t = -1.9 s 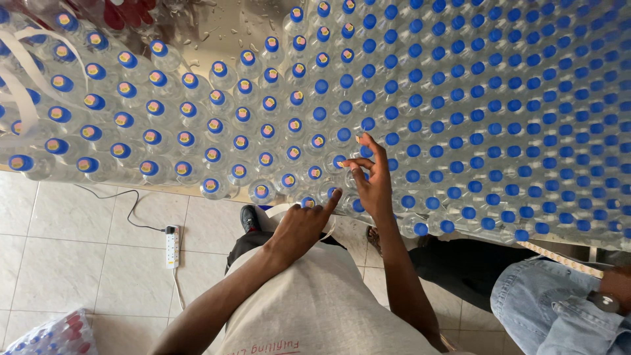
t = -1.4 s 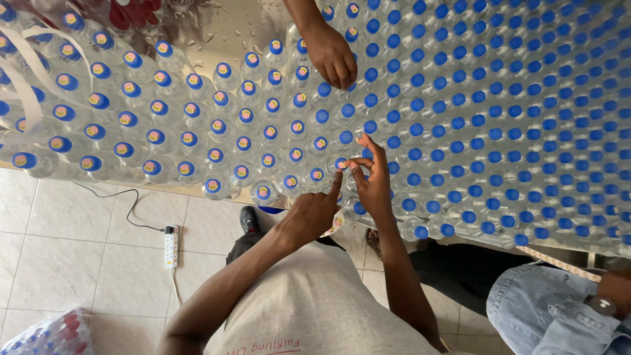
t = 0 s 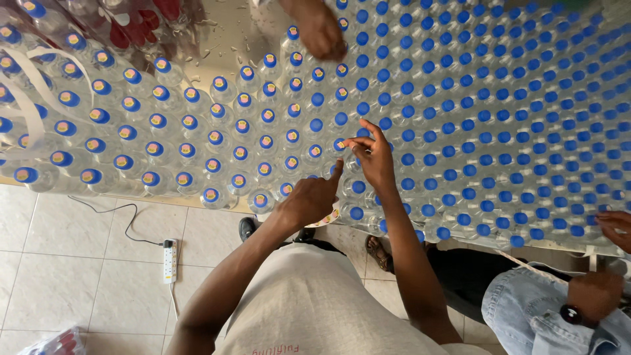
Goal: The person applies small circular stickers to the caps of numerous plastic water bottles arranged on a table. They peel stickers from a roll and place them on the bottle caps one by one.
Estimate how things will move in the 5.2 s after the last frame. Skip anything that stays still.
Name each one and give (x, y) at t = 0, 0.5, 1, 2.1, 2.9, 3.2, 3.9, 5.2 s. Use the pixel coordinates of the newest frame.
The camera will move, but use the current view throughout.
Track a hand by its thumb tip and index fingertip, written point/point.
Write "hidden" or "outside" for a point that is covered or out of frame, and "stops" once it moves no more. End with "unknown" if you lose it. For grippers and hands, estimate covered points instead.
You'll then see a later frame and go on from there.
white sticker strip: (328, 217) (330, 201) hidden (305, 258) (291, 261) (292, 257) (278, 215) (300, 223)
left hand: (334, 202)/(338, 166) (335, 187)/(338, 153) (330, 179)/(336, 146) (314, 239)/(328, 218) (299, 245)/(313, 227) (299, 243)/(310, 222) (282, 212)/(289, 203) (300, 213)/(306, 206)
right hand: (353, 146)/(361, 120) (353, 145)/(363, 117) (358, 140)/(365, 114) (323, 123)/(320, 121) (315, 126)/(317, 111) (315, 122)/(314, 118) (285, 229)/(273, 219) (308, 232)/(308, 228)

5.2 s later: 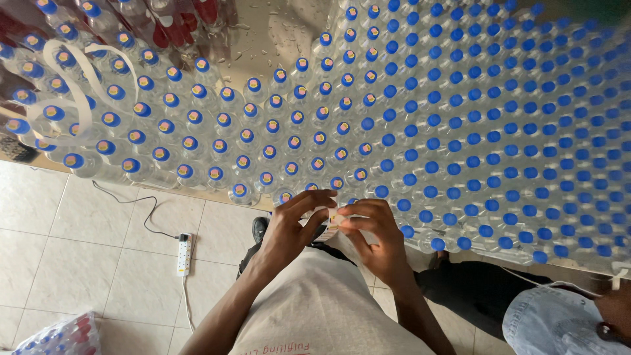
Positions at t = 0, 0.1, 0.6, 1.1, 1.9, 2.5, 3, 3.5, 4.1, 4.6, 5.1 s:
white sticker strip: (332, 219) (332, 218) (332, 232) (339, 222) (338, 229) (342, 232) (345, 226) (347, 225) (343, 241) (343, 238) (354, 230)
left hand: (333, 210)/(338, 203) (333, 210)/(338, 206) (341, 213)/(339, 212) (342, 212)/(339, 213) (344, 216)/(341, 217) (339, 213)/(349, 207) (349, 221)/(347, 218) (347, 224)/(344, 224) (342, 218)/(354, 210) (353, 228)/(349, 226) (355, 231)/(353, 229)
right hand: (340, 228)/(341, 224) (338, 225)/(341, 218) (342, 216)/(351, 201) (345, 215)/(354, 201) (346, 221)/(355, 210) (358, 233)/(379, 207) (350, 234)/(378, 204) (352, 228)/(380, 200) (364, 238)/(403, 206) (354, 235)/(384, 217) (360, 234)/(393, 215)

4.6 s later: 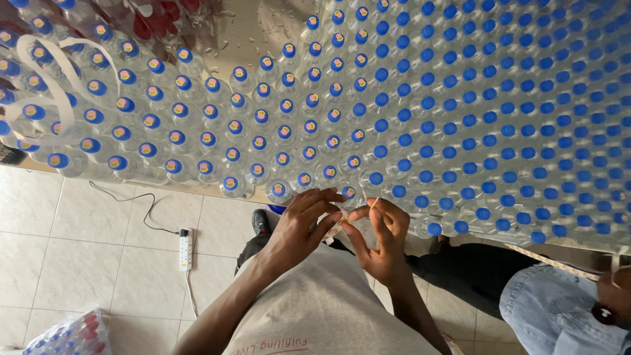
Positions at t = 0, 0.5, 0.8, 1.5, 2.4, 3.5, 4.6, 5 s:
white sticker strip: (335, 228) (346, 220) (348, 220) (343, 227) (344, 238) (383, 225) (373, 229) (381, 230)
left hand: (344, 217)/(341, 215) (347, 220)/(345, 219) (348, 221)/(345, 220) (327, 205)/(331, 201) (336, 221)/(345, 215) (361, 210)/(376, 182) (341, 236)/(366, 201) (351, 241)/(373, 209)
right hand: (347, 224)/(375, 205) (353, 224)/(384, 203) (355, 224)/(389, 198) (367, 205)/(405, 168) (387, 180)/(413, 147) (386, 177)/(409, 147) (388, 207)/(408, 172) (386, 207)/(406, 172)

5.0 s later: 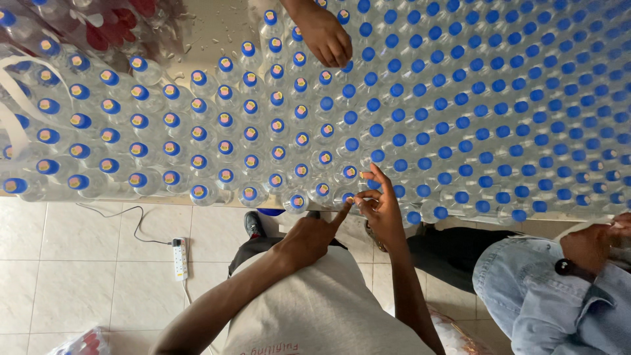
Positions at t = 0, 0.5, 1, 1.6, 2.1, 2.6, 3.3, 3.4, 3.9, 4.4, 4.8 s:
white sticker strip: (355, 225) (367, 224) (378, 223) (367, 194) hidden hidden (327, 219) (310, 222) (256, 216) (271, 215) (285, 217)
left hand: (326, 239)/(347, 204) (326, 224)/(349, 198) (340, 220)/(354, 189) (347, 188)/(352, 154) (338, 183)/(350, 147) (337, 184)/(352, 145) (299, 220)/(306, 188) (282, 227)/(289, 194) (228, 229)/(234, 195) (240, 227)/(252, 196) (252, 227)/(266, 197)
right hand: (358, 201)/(375, 164) (370, 185)/(388, 157) (360, 149)/(368, 125) (361, 145)/(371, 123) (366, 139)/(369, 114) (362, 118)/(356, 114) (348, 118)/(355, 111) (346, 118)/(352, 111) (363, 111)/(361, 108) (359, 107)/(358, 110) (354, 110)/(354, 111)

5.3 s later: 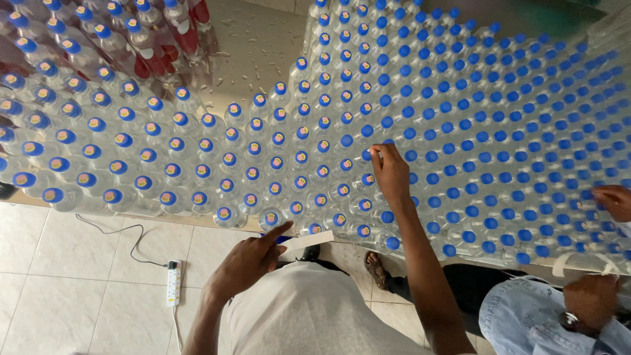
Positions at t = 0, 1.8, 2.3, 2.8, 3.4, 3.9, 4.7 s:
white sticker strip: (308, 241) outside hidden hidden hidden hidden hidden
black smartphone: hidden hidden hidden hidden (325, 266) (326, 278) (373, 276)
left hand: (275, 248)/(291, 223) outside outside (137, 212)/(161, 209) (262, 225)/(308, 233) (286, 218)/(344, 206) (351, 255)/(393, 224)
right hand: (372, 152)/(372, 149) (312, 269)/(318, 264) (291, 253)/(297, 265) (350, 306)/(354, 299) (357, 301)/(359, 293) (352, 300)/(350, 301) (388, 284)/(379, 258)

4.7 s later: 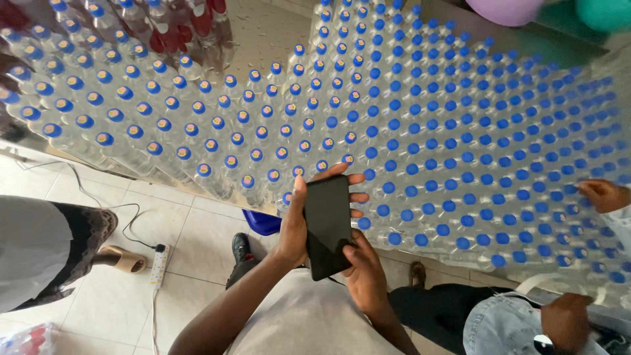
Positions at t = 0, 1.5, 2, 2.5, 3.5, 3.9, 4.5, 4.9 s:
white sticker strip: hidden (98, 99) (147, 75) (333, 243) (339, 246) (343, 236) (378, 238) (360, 262)
left hand: (299, 179)/(346, 165) (135, 93)/(102, 88) (174, 92)/(208, 109) (323, 272)/(342, 277) (346, 239)/(347, 244) (345, 233)/(345, 237) (376, 228)/(375, 234) (368, 248)/(368, 245)

